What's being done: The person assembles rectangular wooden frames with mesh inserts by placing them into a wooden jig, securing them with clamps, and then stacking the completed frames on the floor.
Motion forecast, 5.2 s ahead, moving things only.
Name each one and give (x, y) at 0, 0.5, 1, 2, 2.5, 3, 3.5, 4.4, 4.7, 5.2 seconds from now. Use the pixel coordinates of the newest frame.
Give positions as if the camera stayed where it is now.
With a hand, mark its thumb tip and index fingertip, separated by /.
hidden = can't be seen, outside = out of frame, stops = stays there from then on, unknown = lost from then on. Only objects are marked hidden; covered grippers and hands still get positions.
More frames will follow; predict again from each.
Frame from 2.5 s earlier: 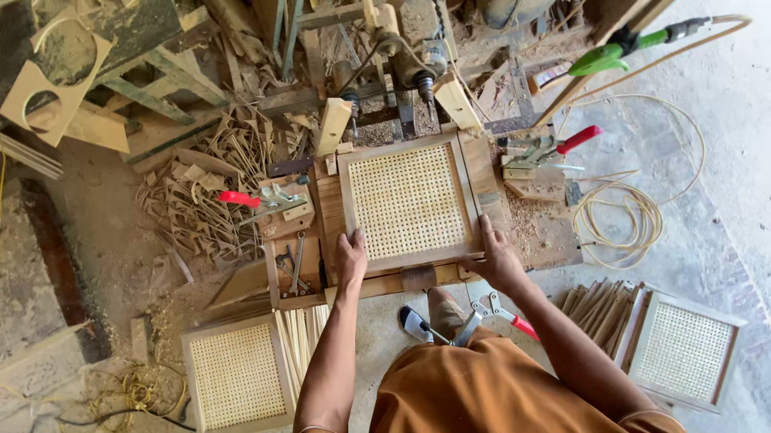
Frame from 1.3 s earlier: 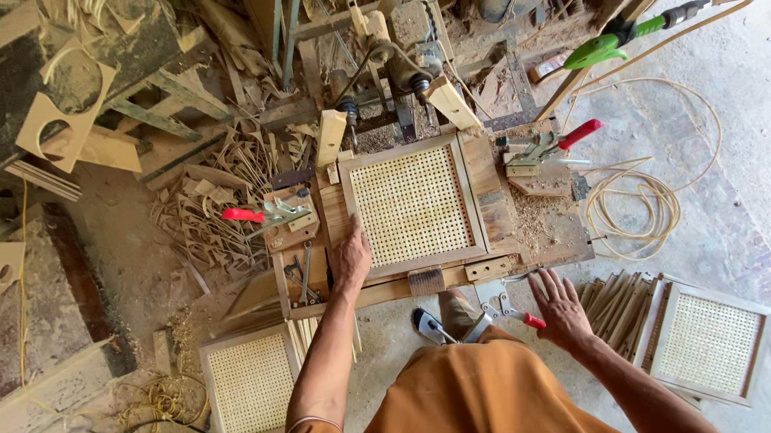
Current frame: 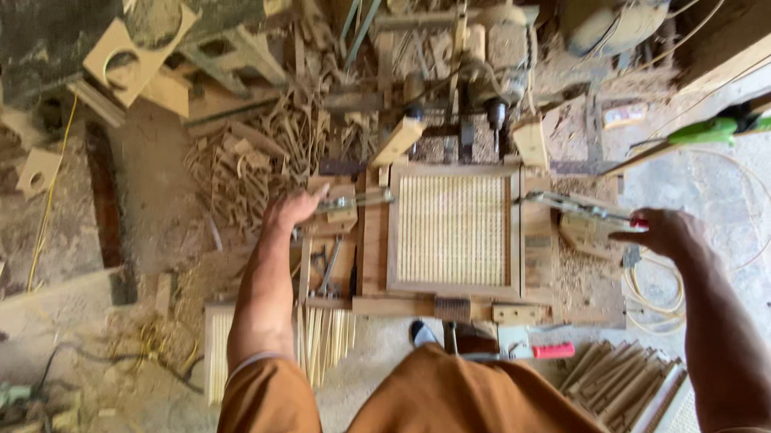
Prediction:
wooden frame with woven cane mesh: (453, 230) (453, 230) (453, 230) (453, 230) (453, 230) (453, 230) (453, 230) (453, 230) (456, 239) (481, 271)
red-handled hold-down toggle clamp: (584, 209) (584, 221) (583, 220) (585, 221) (586, 221) (587, 218) (584, 221) (629, 230) stops
red-handled toggle clamp with long bolt: (516, 350) (516, 350) (516, 350) (516, 350) (516, 350) (516, 350) (516, 350) (513, 368) (511, 366) (524, 383)
sliding wooden jig table: (453, 244) (456, 249) (455, 248) (455, 248) (456, 248) (456, 247) (455, 249) (462, 261) stops
left hand: (321, 188)/(303, 214) (326, 201)/(309, 220) (325, 197)/(310, 217) (326, 196)/(309, 217) (325, 196)/(309, 216) (323, 194)/(310, 215) (323, 195)/(307, 215) (393, 284)/(377, 288) (401, 281)/(388, 281) (414, 323)/(410, 322)
right hand: (610, 241)/(639, 217) (605, 240)/(622, 237) (605, 236)/(621, 231) (604, 237)/(621, 235) (606, 237)/(622, 236) (605, 237)/(625, 237) (604, 239)/(624, 241) (545, 368)/(551, 357) (529, 376)/(542, 375) (603, 375)/(569, 361)

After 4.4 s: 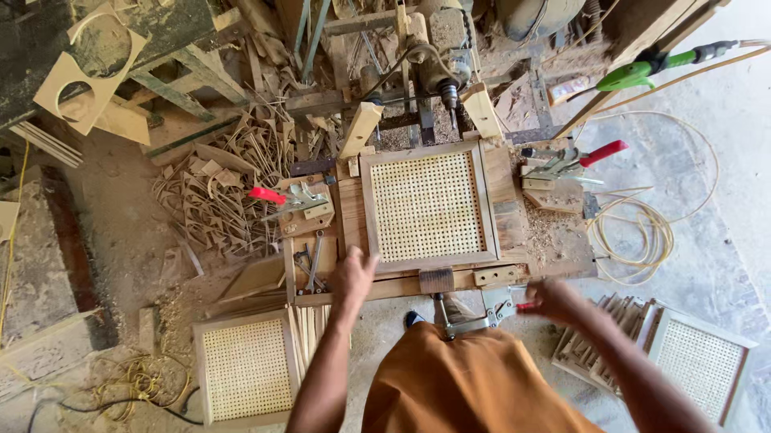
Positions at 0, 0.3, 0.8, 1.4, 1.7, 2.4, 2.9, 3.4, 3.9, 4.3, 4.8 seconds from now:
wooden frame with woven cane mesh: (428, 206) (427, 209) (455, 231) (715, 384) (709, 406) stops
wooden frame with woven cane mesh: (247, 369) (247, 369) (247, 369) (247, 369) (247, 369) (247, 369) (238, 394) (395, 375) (510, 424) (444, 295) (411, 332)
red-handled toggle clamp with long bolt: (498, 313) (497, 315) (512, 343) stops
left hand: (373, 252)/(359, 259) (382, 253)/(369, 256) (397, 279)/(394, 281) (500, 325)/(498, 302) (434, 328)/(430, 308) outside outside outside outside (376, 391)/(385, 378) (346, 392)/(346, 400)
right hand: (525, 304)/(528, 295) (514, 321)/(525, 317) (573, 294)/(544, 292) outside outside (588, 323)/(586, 335) (581, 300)/(584, 291) (517, 329)/(450, 361) (600, 405)/(583, 364) (565, 351)/(546, 329) (753, 103)/(714, 126)

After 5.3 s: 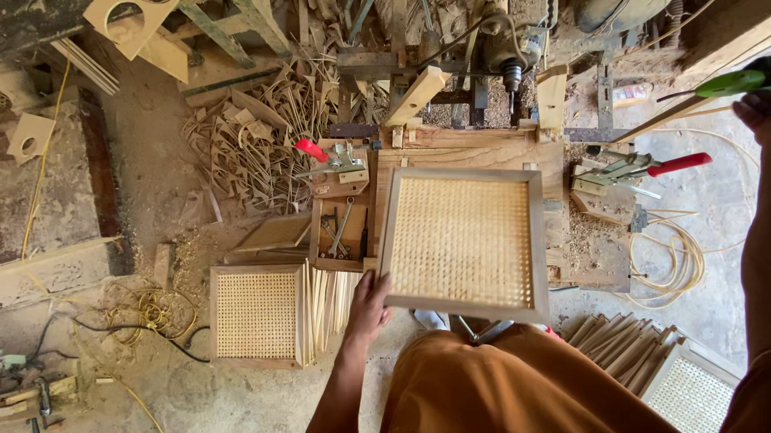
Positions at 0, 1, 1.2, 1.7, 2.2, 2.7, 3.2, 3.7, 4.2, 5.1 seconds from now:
wooden frame with woven cane mesh: (463, 243) (463, 191) (464, 194) (461, 190) (459, 191) (469, 192) (464, 178) stops
red-handled hold-down toggle clamp: (334, 161) (334, 161) (334, 161) (334, 161) (334, 161) (334, 161) (338, 145) (342, 168) (344, 160) (344, 161)
red-handled hold-down toggle clamp: (632, 170) (632, 170) (632, 170) (632, 170) (632, 170) (632, 170) (602, 157) (583, 176) stops
red-handled toggle clamp with long bolt: (522, 299) (522, 299) (522, 299) (522, 299) (512, 313) (512, 313) (524, 293) stops
left hand: (387, 276)/(388, 282) (408, 224)/(399, 196) (409, 225)/(401, 197) (407, 219)/(400, 192) (406, 218)/(400, 193) (419, 213)/(408, 188) (314, 127)/(298, 139) (316, 163)/(308, 171) (324, 154)/(317, 169) (323, 150)/(313, 165)
right hand: outside/(749, 86) (506, 260)/(530, 216) (505, 262)/(530, 219) (509, 293)/(542, 237) (553, 336)/(564, 279) (552, 320)/(552, 282) (626, 183)/(668, 151) (609, 196)/(620, 191) (602, 185)/(616, 185) (606, 185)/(622, 185)

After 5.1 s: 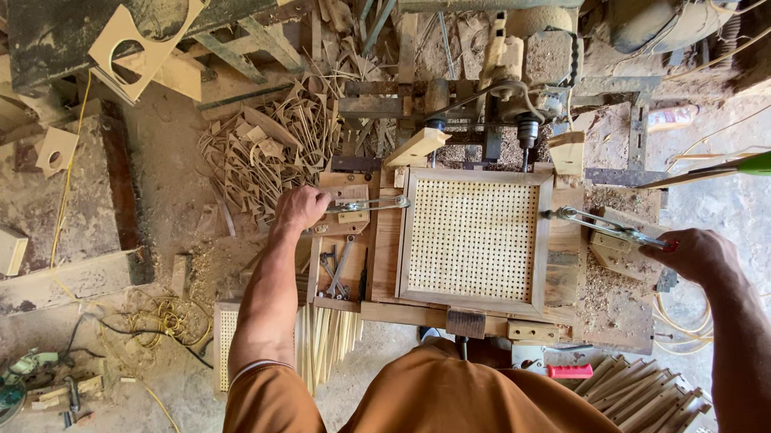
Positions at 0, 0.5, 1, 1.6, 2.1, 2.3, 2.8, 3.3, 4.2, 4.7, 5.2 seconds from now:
wooden frame with woven cane mesh: (473, 239) (473, 239) (473, 239) (473, 239) (473, 239) (473, 239) (473, 239) (473, 239) (473, 239) (466, 249) outside
red-handled hold-down toggle clamp: (348, 207) (348, 206) (349, 206) (349, 206) (350, 207) (349, 207) (348, 204) (348, 202) (326, 218) stops
red-handled hold-down toggle clamp: (614, 230) (617, 230) (618, 231) (618, 232) (616, 233) (616, 231) (616, 231) (613, 230) (655, 248) stops
red-handled toggle clamp with long bolt: (530, 367) (530, 367) (530, 367) (530, 367) (530, 367) (530, 367) (530, 367) (530, 367) (530, 367) (515, 379) (519, 380)
left hand: (327, 195)/(315, 211) (328, 193)/(318, 211) (329, 194)/(319, 211) (329, 193)/(317, 212) (330, 193)/(317, 210) (330, 193)/(317, 211) (328, 191)/(317, 208) (327, 190)/(319, 206) (381, 271)/(362, 270) (407, 275)/(394, 272) outside
right hand: (640, 251)/(660, 251) (640, 253)/(659, 250) (642, 253)/(659, 251) (641, 255)/(660, 253) (642, 254)/(660, 252) (641, 254)/(659, 251) (647, 253)/(663, 249) (634, 249)/(651, 246) (610, 349)/(631, 345) (530, 397)/(545, 401) outside

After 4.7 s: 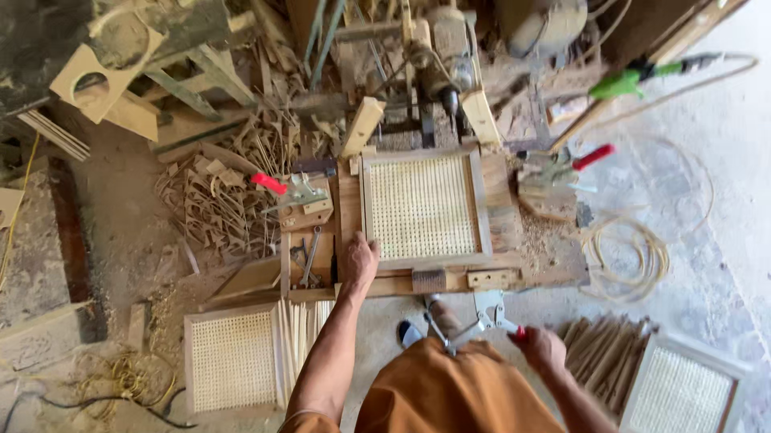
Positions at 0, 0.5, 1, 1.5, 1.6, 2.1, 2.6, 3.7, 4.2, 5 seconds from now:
wooden frame with woven cane mesh: (423, 208) (502, 298) (426, 252) (427, 208) (428, 206) (426, 209) (431, 207) (425, 199) stops
red-handled hold-down toggle clamp: (295, 192) (295, 192) (295, 192) (295, 192) (295, 192) (295, 192) (295, 192) (314, 178) (310, 187) (308, 186)
red-handled hold-down toggle clamp: (558, 170) (558, 170) (558, 170) (558, 170) (558, 170) (558, 170) (558, 170) (542, 169) (534, 173) (537, 177)
red-handled toggle clamp with long bolt: (492, 319) (496, 320) (496, 320) (496, 320) (496, 320) (496, 320) (493, 318) (495, 300) stops
left hand: (376, 238)/(365, 239) (419, 327)/(407, 312) (375, 307)/(328, 275) (382, 246)/(365, 227) (383, 243)/(365, 222) (379, 244)/(368, 217) (384, 238)/(373, 210) (284, 169)/(272, 195) (286, 186)/(279, 202) (285, 184)/(280, 199)
right hand: (507, 329)/(522, 332) (556, 329)/(599, 290) (492, 267)/(501, 283) (482, 219)/(495, 218) (480, 214)/(499, 199) (488, 297)/(513, 247) (540, 331)/(535, 277) (567, 191)/(582, 171) (561, 181)/(570, 181) (556, 185)/(565, 182)

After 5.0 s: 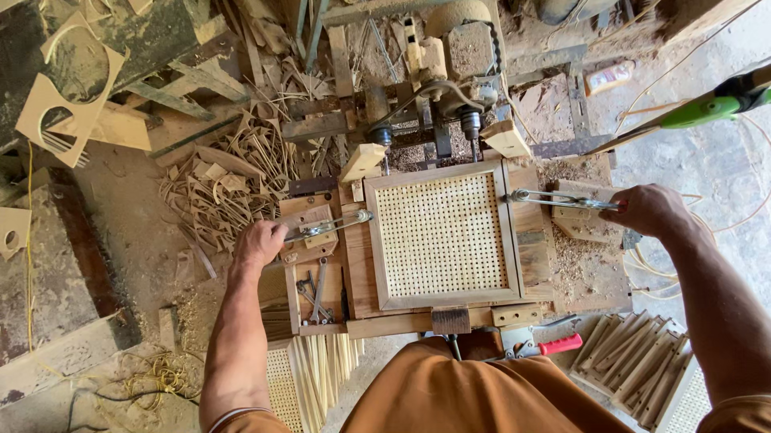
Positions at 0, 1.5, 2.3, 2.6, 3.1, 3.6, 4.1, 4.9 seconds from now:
wooden frame with woven cane mesh: (441, 236) (441, 236) (442, 255) (440, 250) (562, 358) outside outside hidden
wooden frame with woven cane mesh: (279, 387) (279, 387) (279, 387) (279, 387) (279, 387) (279, 387) (279, 387) (228, 407)
red-handled hold-down toggle clamp: (308, 230) (312, 233) (291, 234) stops
red-handled hold-down toggle clamp: (576, 202) (574, 201) (631, 235) (631, 235) (631, 235) (631, 235) (631, 235) hidden
red-handled toggle clamp with long bolt: (523, 349) (523, 349) (516, 368) (515, 356) (517, 362) (518, 369) stops
left hand: (282, 228)/(279, 245) (273, 224)/(271, 248) (393, 306)/(372, 306) (387, 299)/(374, 303) (491, 403)/(479, 378) outside/(545, 407) (305, 384)/(302, 383) outside
right hand: (601, 217)/(612, 211) (606, 221)/(623, 210) (540, 386)/(552, 363) (537, 383)/(555, 380) outside/(593, 423) outside outside (570, 390)/(583, 378)

